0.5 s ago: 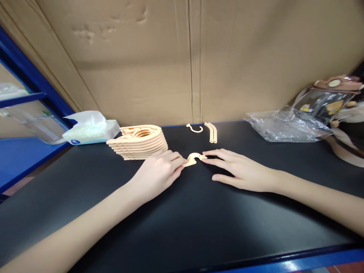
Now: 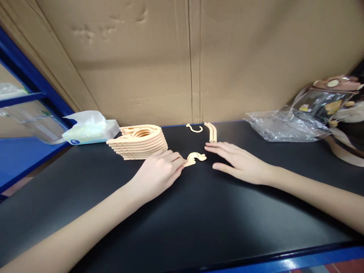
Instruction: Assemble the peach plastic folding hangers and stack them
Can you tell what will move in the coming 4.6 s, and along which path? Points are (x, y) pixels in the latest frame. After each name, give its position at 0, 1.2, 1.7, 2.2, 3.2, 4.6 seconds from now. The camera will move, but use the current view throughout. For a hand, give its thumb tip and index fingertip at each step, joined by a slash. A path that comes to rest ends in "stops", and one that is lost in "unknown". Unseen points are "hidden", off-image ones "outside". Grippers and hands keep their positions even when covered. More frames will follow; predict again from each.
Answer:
peach plastic hanger hook: (195, 130) (195, 130) (195, 130) (195, 130) (195, 130) (211, 137)
peach curved hanger arm: (211, 132) (225, 140) (224, 176) (206, 178) (207, 180) (208, 182)
peach curved hanger arm: (215, 131) (226, 136) (223, 171) (207, 173) (207, 175) (210, 174)
left hand: (185, 166)/(186, 164) (186, 167)/(188, 165) (197, 181)/(201, 172) (196, 181)/(199, 177) (197, 185)/(193, 181) (197, 187)/(196, 182)
right hand: (214, 168)/(205, 150) (233, 143)/(232, 141) (237, 177)/(227, 175) (219, 181)/(213, 176) (213, 149)/(209, 148) (207, 149)/(209, 152)

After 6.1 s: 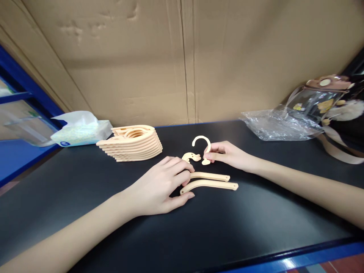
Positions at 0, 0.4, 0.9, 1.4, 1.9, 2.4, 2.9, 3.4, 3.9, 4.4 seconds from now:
peach curved hanger arm: (209, 184) (215, 195) (191, 195) (160, 176) (169, 171) (177, 169) (187, 166) stops
left hand: (193, 193)/(184, 191) (191, 186)/(186, 186) (183, 159)/(182, 164) (178, 151)/(184, 155) (176, 169)/(181, 174) (185, 170)/(188, 166) (186, 172)/(193, 167) stops
right hand: (203, 157)/(203, 160) (203, 156)/(205, 159) (204, 156)/(207, 159) (206, 157)/(209, 151) (208, 147)/(208, 143) (207, 152)/(210, 149) (206, 154)/(206, 144) (207, 155)/(204, 144) (207, 156)/(202, 144) (206, 156)/(201, 145)

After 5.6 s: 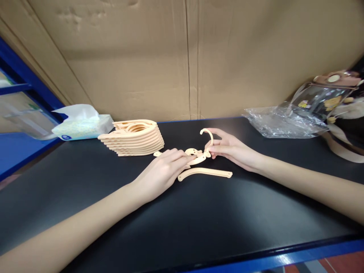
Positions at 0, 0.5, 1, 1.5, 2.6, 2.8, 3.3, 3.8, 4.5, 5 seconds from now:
left hand: (187, 166)/(199, 158) (184, 166)/(197, 160) (191, 165)/(198, 158) (195, 169)/(201, 165) (192, 166)/(198, 162) (192, 166)/(199, 161) (192, 166)/(200, 160) (193, 168)/(204, 161) stops

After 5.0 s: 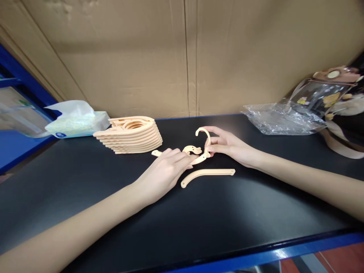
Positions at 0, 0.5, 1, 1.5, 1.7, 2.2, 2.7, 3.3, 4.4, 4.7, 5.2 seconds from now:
peach plastic hanger hook: (208, 136) (210, 135) (209, 136) (210, 137) (210, 137) (209, 137) (212, 136) (193, 131) (190, 136) (192, 138) (194, 140)
peach curved hanger arm: (193, 162) (193, 162) (192, 162) (192, 162) (192, 162) (192, 162) (187, 161) (167, 179) (167, 183) stops
peach curved hanger arm: (208, 172) (208, 172) (208, 172) (208, 172) (208, 172) (208, 172) (208, 172) (208, 171) (207, 163) (205, 164) (204, 167)
left hand: (191, 167)/(199, 160) (188, 165)/(198, 159) (186, 165)/(197, 159) (187, 164)/(194, 162) (187, 164)/(194, 163) (189, 164)/(193, 164) (191, 163)/(190, 160) (199, 160)/(195, 156) (194, 152)/(199, 164) (195, 155)/(201, 162) (196, 161)/(200, 163)
right hand: (206, 149)/(199, 131) (206, 149)/(201, 130) (205, 149)/(200, 130) (205, 149)/(200, 132) (205, 150)/(200, 132) (203, 151)/(200, 132) (203, 152)/(204, 135) (202, 174)/(201, 168) (203, 167)/(203, 165) (203, 167)/(202, 161) (203, 171)/(205, 164)

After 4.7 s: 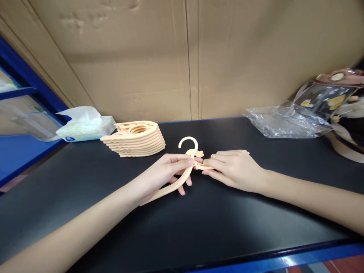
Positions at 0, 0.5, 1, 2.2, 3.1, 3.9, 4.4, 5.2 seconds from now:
peach plastic hanger hook: (195, 143) (197, 145) (199, 145) (203, 147) (210, 160) (207, 152) (204, 145) (208, 151)
peach curved hanger arm: (171, 188) (172, 189) (174, 187) (182, 181) (193, 180) (192, 175) (193, 180) (214, 172)
peach curved hanger arm: (208, 168) (207, 170) (206, 174) (208, 173) (217, 164) (212, 151) (210, 142) (212, 146)
left hand: (198, 160)/(203, 166) (199, 165)/(202, 167) (200, 167)/(205, 165) (198, 168)/(196, 184) (204, 182)/(189, 185) (198, 178)/(188, 179) (203, 183)/(190, 178) (199, 176)/(194, 175)
right hand: (205, 171)/(204, 165) (206, 175)/(207, 168) (205, 178)/(211, 174) (205, 177)/(210, 174) (203, 189)/(202, 147) (208, 163)/(204, 144) (208, 157)/(210, 158) (219, 146)/(210, 147)

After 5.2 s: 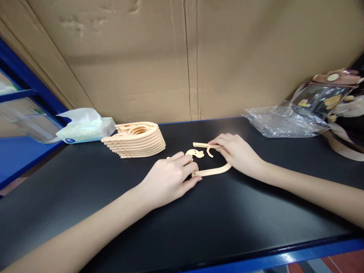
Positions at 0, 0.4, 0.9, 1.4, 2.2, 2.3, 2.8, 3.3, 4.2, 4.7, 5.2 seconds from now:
peach curved hanger arm: (214, 171) (214, 171) (203, 172) (202, 169) (202, 163) (203, 163) (203, 165) (204, 167) stops
peach curved hanger arm: (212, 146) (211, 146) (212, 145) (215, 141) (217, 138) (217, 138) (215, 136) (214, 138) (214, 143) stops
peach notched hanger end piece: (189, 153) (190, 153) (191, 156) (187, 160) (187, 156) (190, 156) (192, 163) (190, 167) (191, 171) stops
left hand: (199, 176)/(194, 175) (193, 165)/(201, 157) (187, 163)/(191, 160) (183, 165)/(191, 157) (189, 157)/(186, 165) (191, 158)/(185, 168) (190, 161)/(188, 173) (196, 174)/(187, 171) (193, 173)/(184, 171) stops
right hand: (219, 146)/(210, 147) (215, 145)/(209, 147) (205, 175)/(208, 174) (206, 173)/(210, 169) (207, 168)/(202, 160) (207, 167)/(202, 160) (207, 168)/(202, 162) (207, 171)/(204, 167) (208, 172)/(205, 169) stops

